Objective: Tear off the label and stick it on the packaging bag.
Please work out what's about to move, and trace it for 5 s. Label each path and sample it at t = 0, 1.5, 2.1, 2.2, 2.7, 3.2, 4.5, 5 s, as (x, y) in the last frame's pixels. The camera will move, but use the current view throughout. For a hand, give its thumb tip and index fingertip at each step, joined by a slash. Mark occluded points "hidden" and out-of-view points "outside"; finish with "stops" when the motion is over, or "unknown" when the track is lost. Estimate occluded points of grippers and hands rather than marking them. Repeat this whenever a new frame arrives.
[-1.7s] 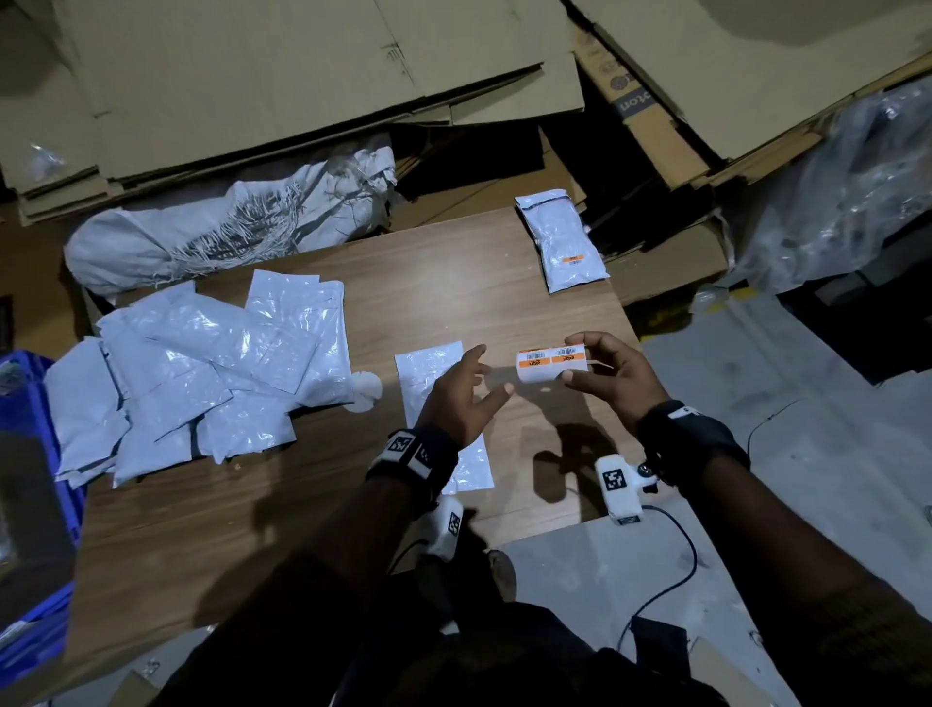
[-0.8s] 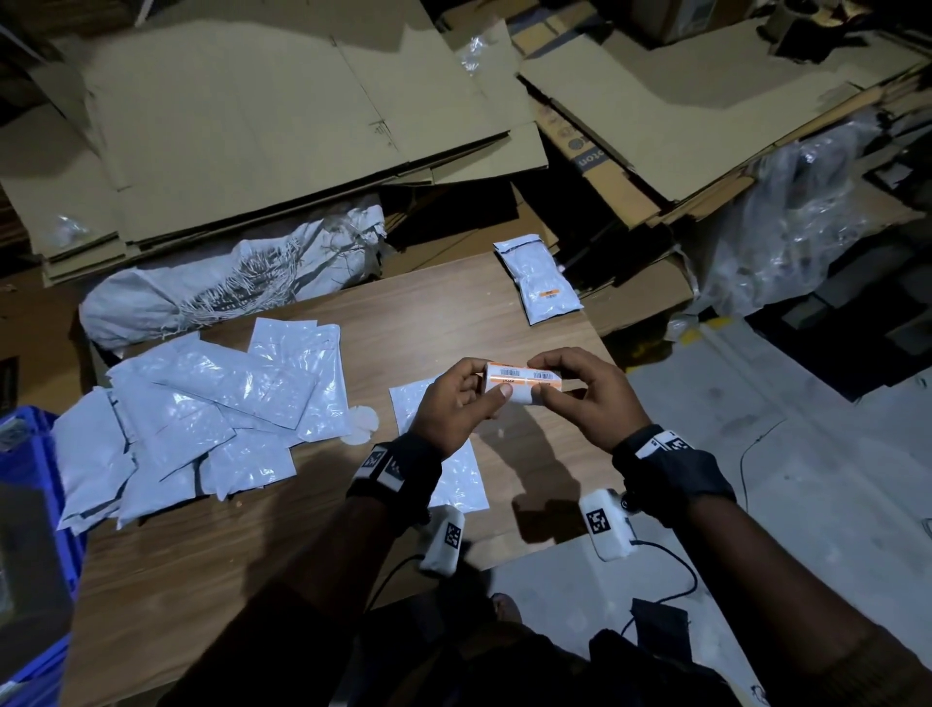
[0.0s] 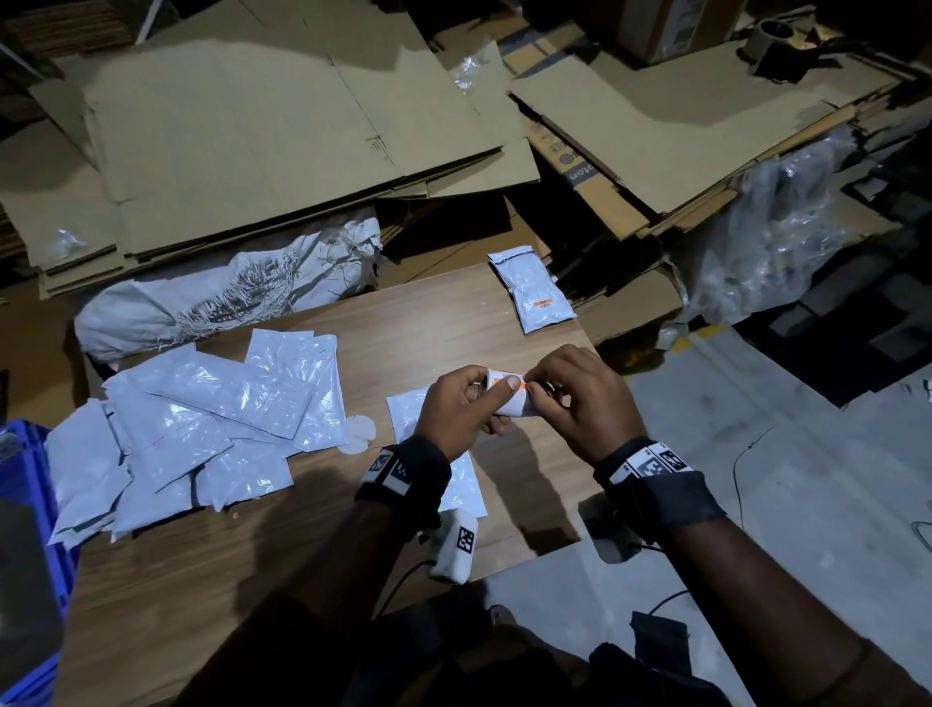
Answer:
white roll of orange labels: (513, 394) (508, 394) (503, 387) (501, 386) (510, 395) (540, 400) (597, 429) (597, 429)
small orange and white label: hidden hidden hidden hidden (530, 383) (626, 372) (516, 390) (414, 407)
left hand: (510, 378)/(509, 385) (505, 376)/(501, 390) (506, 370)/(498, 383) (503, 367)/(496, 379) (515, 371)/(495, 391) (545, 395)/(526, 392) (507, 381)/(516, 403) (410, 393)/(417, 406)
right hand: (534, 386)/(535, 389) (535, 392)/(537, 391) (529, 378)/(536, 383) (527, 378)/(531, 384) (545, 378)/(551, 381) (628, 367)/(635, 385) (528, 391)/(530, 396) (427, 407)/(424, 409)

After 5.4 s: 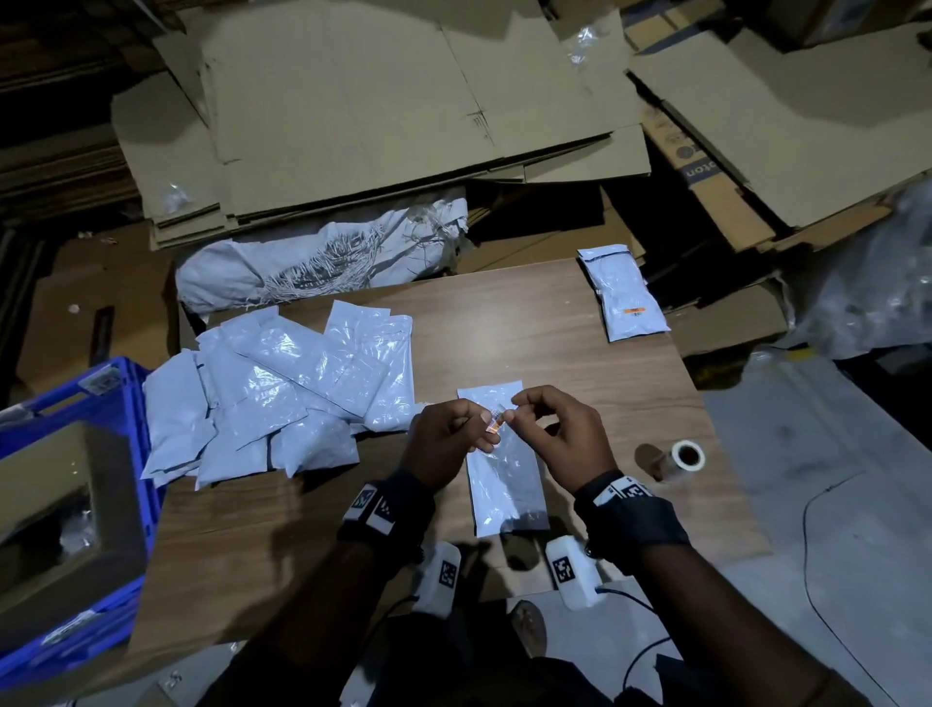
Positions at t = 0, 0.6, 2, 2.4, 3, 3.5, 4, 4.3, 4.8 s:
small orange and white label: (497, 423) (509, 430) (509, 465) (509, 493) (505, 501) stops
left hand: (488, 414)/(494, 425) (508, 427)/(506, 410) (498, 468)/(493, 463) (500, 494)/(492, 482) (495, 508)/(489, 505) (502, 502)/(480, 504) (504, 502)/(480, 503) (496, 505)/(482, 503) (493, 506)/(483, 502)
right hand: (514, 414)/(517, 408) (521, 425)/(524, 433) (521, 464)/(530, 477) (524, 495)/(531, 507) (516, 501)/(535, 515) (511, 494)/(538, 511) (516, 497)/(539, 512) (523, 498)/(538, 512) (524, 495)/(538, 512)

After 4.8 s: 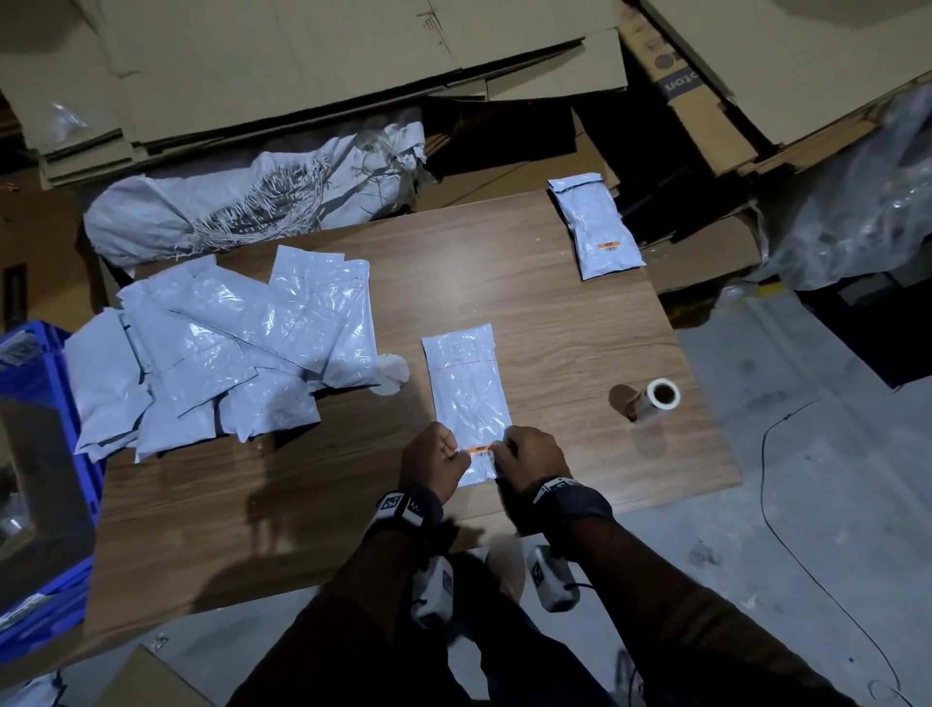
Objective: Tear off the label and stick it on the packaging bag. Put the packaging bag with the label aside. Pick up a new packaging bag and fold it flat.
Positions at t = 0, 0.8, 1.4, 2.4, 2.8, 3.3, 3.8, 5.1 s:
white plastic packaging bag: (467, 402) (467, 402) (447, 381) (518, 242) (535, 250) (539, 236) stops
white plastic packaging bag: (259, 316) (259, 316) (259, 316) (259, 316) (259, 316) (259, 316) (275, 326) (378, 377)
small orange and white label: (479, 450) (480, 448) (444, 412) (532, 262) (539, 264) (547, 267) (555, 269) (555, 269)
left hand: (465, 457)/(454, 454) (444, 451)/(431, 449) (421, 395)/(404, 367) (505, 261)/(500, 220) (528, 275)/(521, 235) (502, 260)/(499, 243) (249, 324)/(242, 307) (327, 371)/(329, 345)
right hand: (497, 444)/(512, 459) (501, 444)/(509, 433) (468, 404)/(470, 354) (548, 254)/(547, 238) (553, 267)/(556, 252) (533, 256)/(530, 240) (345, 346)/(340, 333) (417, 377)/(404, 368)

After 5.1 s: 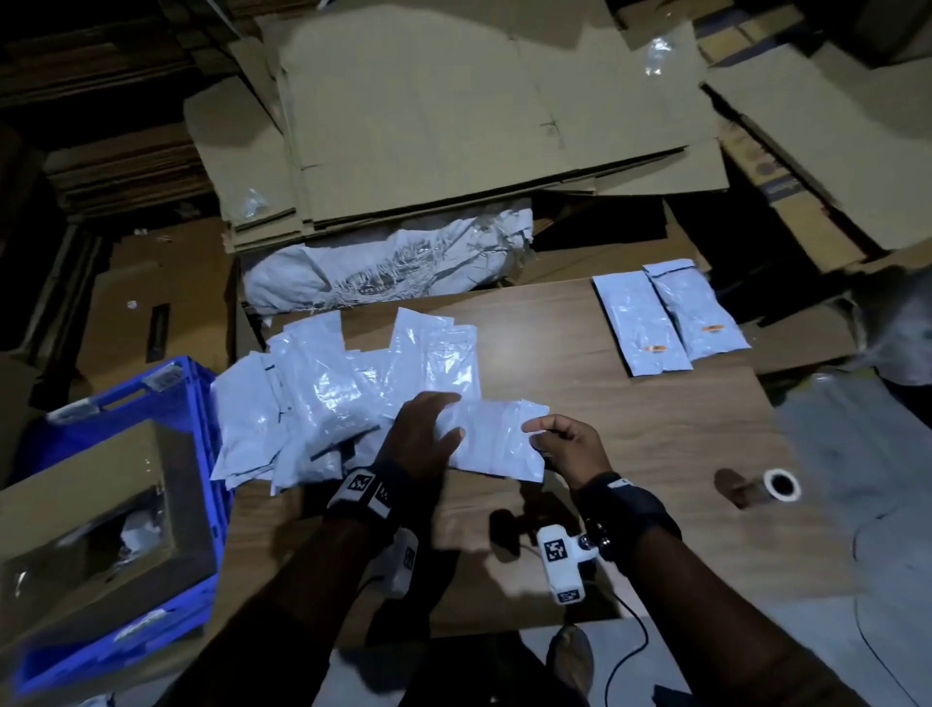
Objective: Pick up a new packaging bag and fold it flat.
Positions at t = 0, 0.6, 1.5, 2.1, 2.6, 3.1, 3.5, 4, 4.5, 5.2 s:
white plastic packaging bag: (481, 436) (574, 500) (550, 521) (548, 519) (545, 518) (554, 524) (571, 507) (566, 530) stops
left hand: (462, 431)/(456, 405) (544, 493)/(534, 480) (516, 528)/(519, 485) (517, 531)/(516, 485) (518, 530)/(518, 486) (522, 529)/(518, 503) (522, 527)/(542, 509) (541, 543)/(543, 511) (534, 545)/(526, 499) (523, 551)/(508, 492)
right hand: (535, 443)/(525, 433) (643, 494)/(644, 462) (568, 529)/(554, 486) (536, 523)/(539, 479) (565, 519)/(571, 477) (605, 549)/(590, 478) (611, 535)/(613, 508) (583, 539)/(573, 509) (547, 536)/(543, 493) (617, 533)/(609, 493)

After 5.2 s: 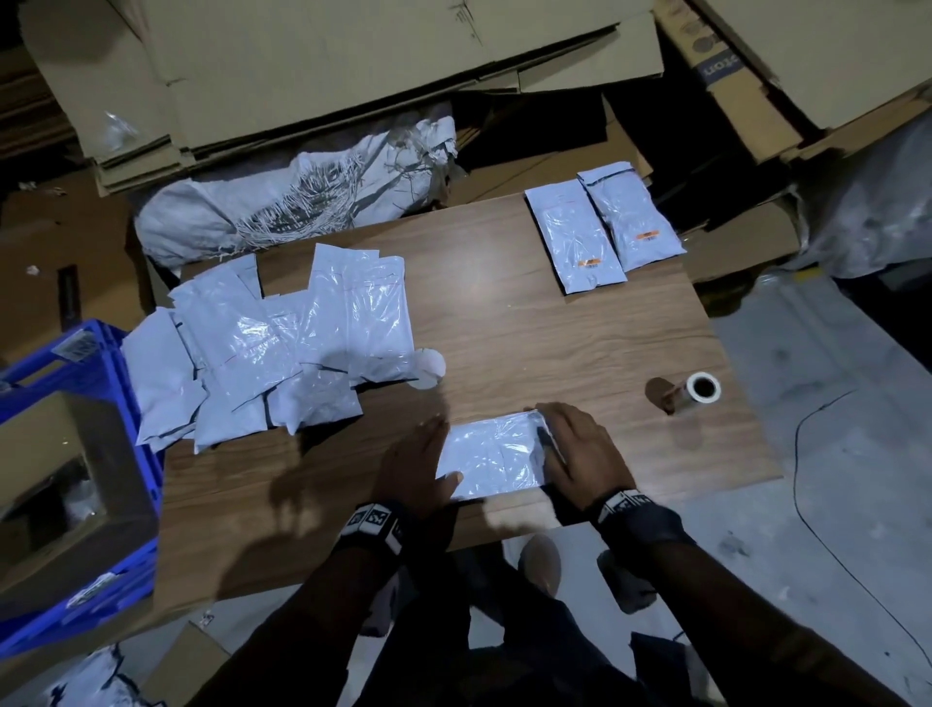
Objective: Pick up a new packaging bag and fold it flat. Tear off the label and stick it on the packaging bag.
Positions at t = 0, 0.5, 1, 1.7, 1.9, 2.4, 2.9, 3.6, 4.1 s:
white roll of orange labels: (695, 391) (695, 391) (695, 391) (695, 394) (691, 394) (670, 385) (655, 381) (656, 400) (644, 394)
white plastic packaging bag: (495, 456) (517, 429) (512, 410) (518, 399) stops
left hand: (458, 477)/(443, 424) (495, 487)/(484, 455) (500, 488)/(492, 433) (555, 461)/(554, 429) (573, 458)/(574, 427) (635, 429)/(607, 368) (645, 404)/(633, 364) (652, 421)/(646, 382) (643, 398)/(636, 395)
right hand: (545, 451)/(539, 413) (543, 477)/(537, 458) (550, 456)/(539, 430) (699, 409)/(703, 363) (696, 412)/(689, 375) (687, 412)/(701, 374) (672, 413)/(685, 371) (691, 371)/(672, 395) (687, 395)/(668, 375)

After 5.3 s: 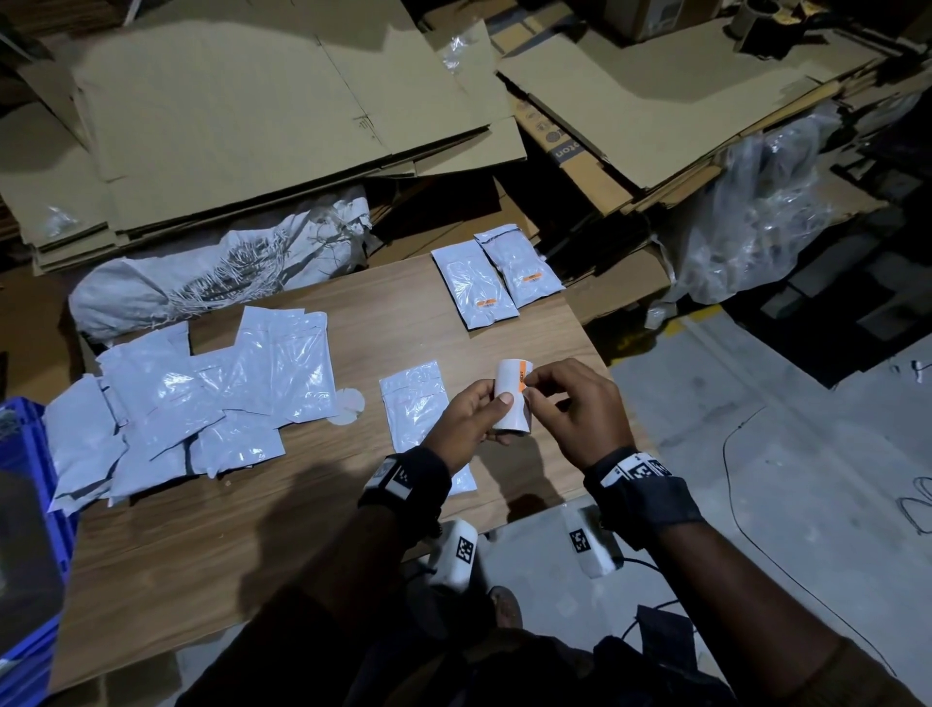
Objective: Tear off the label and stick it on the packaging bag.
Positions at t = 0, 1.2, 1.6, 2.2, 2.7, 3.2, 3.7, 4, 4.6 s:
white roll of orange labels: (513, 395) (513, 383) (507, 377) (515, 380) (532, 388) (570, 398) stops
small orange and white label: (524, 375) (527, 362) (520, 356) (529, 359) (596, 351) (629, 405) (597, 398) (532, 389) (473, 402)
left hand: (506, 396)/(514, 390) (512, 384)/(505, 381) (507, 380)/(499, 376) (510, 388)/(505, 380) (538, 395)/(525, 373) (569, 421)/(569, 393) (531, 405)/(538, 381) (515, 383)/(527, 399) (461, 397)/(473, 402)
right hand: (533, 394)/(532, 386) (534, 380)/(536, 385) (532, 382)/(528, 379) (536, 378)/(544, 382) (601, 357)/(607, 366) (634, 416)/(643, 418) (608, 404)/(610, 409) (543, 398)/(547, 402) (497, 397)/(492, 387)

